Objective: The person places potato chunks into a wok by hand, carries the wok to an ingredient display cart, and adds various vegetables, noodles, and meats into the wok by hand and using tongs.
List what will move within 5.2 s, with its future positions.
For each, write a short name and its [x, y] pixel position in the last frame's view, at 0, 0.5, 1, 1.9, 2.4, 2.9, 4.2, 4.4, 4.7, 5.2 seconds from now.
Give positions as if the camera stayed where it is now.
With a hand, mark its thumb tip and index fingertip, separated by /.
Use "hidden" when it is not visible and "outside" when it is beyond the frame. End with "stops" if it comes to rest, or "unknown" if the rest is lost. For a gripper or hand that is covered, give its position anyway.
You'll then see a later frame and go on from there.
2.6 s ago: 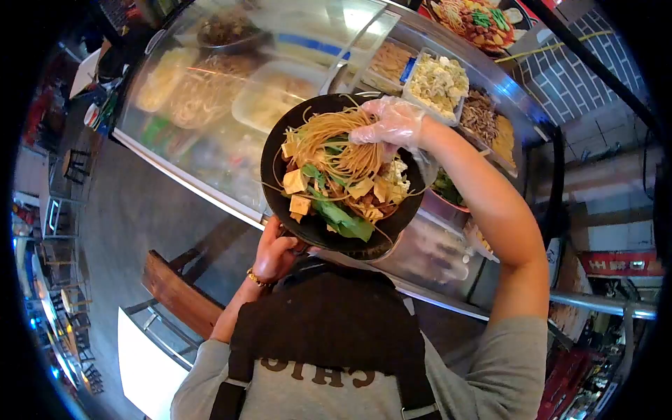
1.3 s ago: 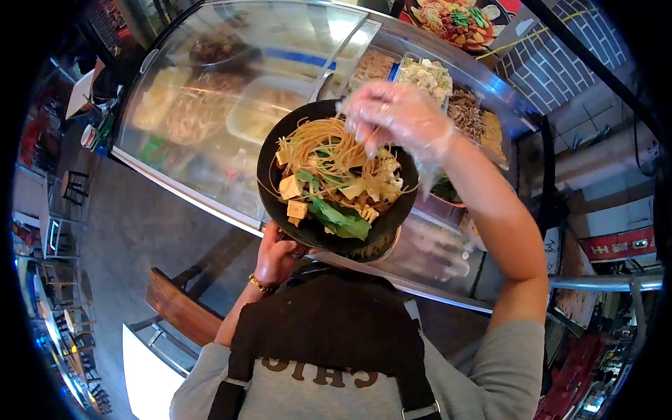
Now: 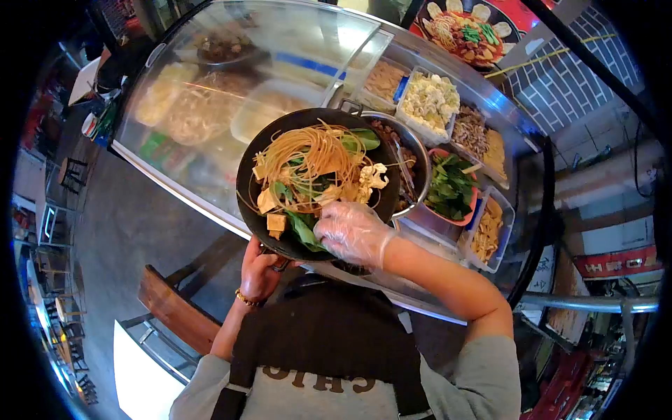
black wok: [318, 184] [215, 179] [196, 188] [204, 186] [202, 187] [200, 188] [208, 186] stops
metal tongs: [403, 166] [403, 166] [403, 166] [403, 166] [403, 166] [403, 166] [436, 152] [482, 152] [343, 120] [362, 104]
sliding glass lid: [275, 118] [278, 109] [305, 129] [360, 148] [350, 147] [324, 129] [324, 129] [324, 129] [324, 129] [327, 116]
bunch of brown noodles: [312, 155] [196, 154] [170, 172] [180, 165] [178, 167] [173, 172] [186, 164] [184, 166] [190, 159] [194, 159]
left hand: [273, 258]/[274, 225] [199, 268]/[193, 238] [191, 279]/[177, 253] [191, 284]/[182, 256] [196, 284]/[184, 258] [199, 281]/[187, 254] [199, 280]/[188, 253] [195, 278]/[187, 252] [197, 279]/[189, 247] [199, 283]/[185, 253]
right hand: [330, 243]/[323, 233] [338, 98]/[334, 90] [346, 98]/[349, 96] [456, 139]/[459, 134] [413, 154]/[404, 150] [376, 163]/[366, 158] [449, 172]/[444, 168] [489, 178]/[484, 174] [396, 114]/[388, 118] [383, 116]/[379, 117]

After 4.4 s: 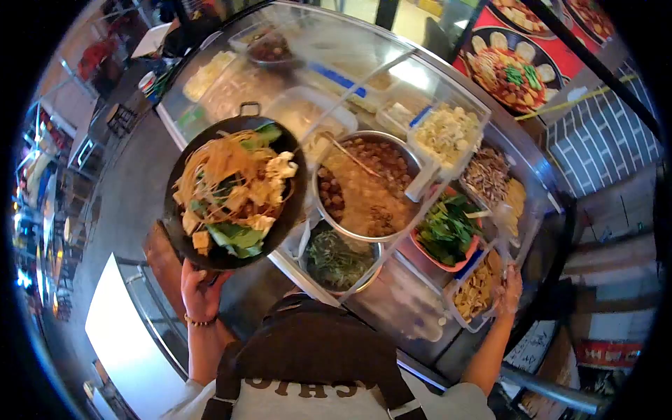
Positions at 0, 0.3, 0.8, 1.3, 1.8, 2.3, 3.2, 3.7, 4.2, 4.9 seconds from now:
black wok: [236, 192] [238, 193] [241, 194] [244, 195] [243, 198] [232, 199] [187, 149] [186, 134] [192, 141] [209, 142]
metal tongs: [506, 239] [382, 178] [392, 161] [469, 214] [531, 243] [573, 226] [394, 46] [296, 50] [267, 84] [358, 130]
sliding glass lid: [362, 168] [362, 168] [370, 153] [420, 206] [435, 212] [518, 299] stops
sliding glass lid: [262, 89] [262, 89] [262, 89] [262, 89] [262, 89] [262, 89] [262, 89] [262, 89] [334, 137] [409, 187]
bunch of brown noodles: [218, 168] [224, 165] [229, 164] [232, 166] [230, 170] [211, 176] [178, 130] [182, 115] [190, 120] [213, 122]
left hand: [199, 271]/[200, 244] [200, 273]/[203, 242] [201, 277]/[197, 245] [196, 280]/[195, 252] [198, 280]/[199, 250] [206, 283]/[204, 254] [152, 213]/[161, 191] [147, 183]/[157, 165] [151, 192]/[160, 174] [160, 177]/[175, 163]
right hand: [507, 262]/[505, 256] [435, 177]/[427, 177] [424, 170]/[421, 169] [495, 223]/[494, 225] [538, 267]/[538, 270] [543, 254]/[545, 239] [351, 78]/[400, 50] [303, 79]/[317, 70] [291, 105]/[297, 95] [363, 169]/[382, 162]

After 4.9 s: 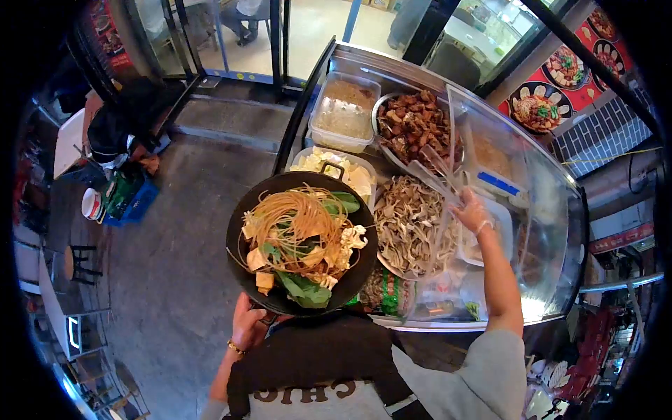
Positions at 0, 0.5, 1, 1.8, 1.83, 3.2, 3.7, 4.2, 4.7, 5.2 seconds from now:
black wok: [301, 243] [310, 236] [316, 239] stops
metal tongs: [439, 176] [441, 190] [415, 167] [422, 165] [422, 165] [358, 222] [420, 150] [417, 144] [424, 144] [433, 140]
sliding glass lid: [494, 210] [501, 222] [499, 216] stops
bunch of brown noodles: [291, 217] [308, 211] [320, 214] [324, 219] [325, 219] [321, 223] [326, 222] [326, 221] [325, 221] [320, 221]
braised meat chunk: hidden hidden hidden [416, 151] [416, 151] [349, 199] [352, 208] [353, 208] stops
left hand: [261, 313]/[262, 285] [261, 290]/[267, 263] [263, 286]/[268, 262] [270, 286]/[276, 264] [270, 286]/[275, 264] [266, 285]/[274, 262] stops
right hand: [451, 207]/[460, 195] [450, 221]/[472, 211] [424, 198]/[442, 166] [432, 195]/[443, 158] [431, 193]/[443, 156] [382, 253]/[383, 215] [431, 174]/[442, 140] [429, 168]/[434, 138] [431, 168]/[437, 141] [442, 176]/[446, 152]

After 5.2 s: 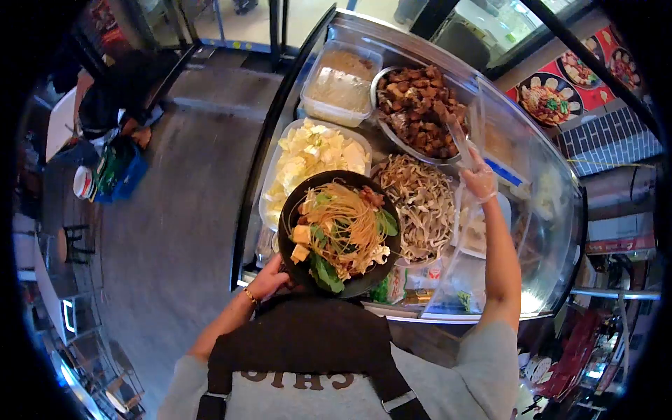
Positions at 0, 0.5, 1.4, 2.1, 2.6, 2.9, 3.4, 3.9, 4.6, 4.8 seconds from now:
metal tongs: [457, 134] [346, 230] [360, 200] [380, 196] [383, 199] [464, 148] [448, 150] [456, 148] [463, 131] [469, 134]
bunch of brown noodles: [341, 213] [339, 215] [344, 230] [346, 223] stops
braised meat chunk: [445, 111] [319, 234] [323, 212] [333, 194] stops
right hand: [463, 172]/[468, 147] [387, 238]/[359, 209] [403, 194]/[366, 182] [419, 212]/[392, 188] [417, 221]/[402, 186] [470, 183]/[474, 154] [447, 173]/[462, 164] [446, 169]/[466, 152] [452, 147]/[470, 134] [452, 163]/[467, 150]

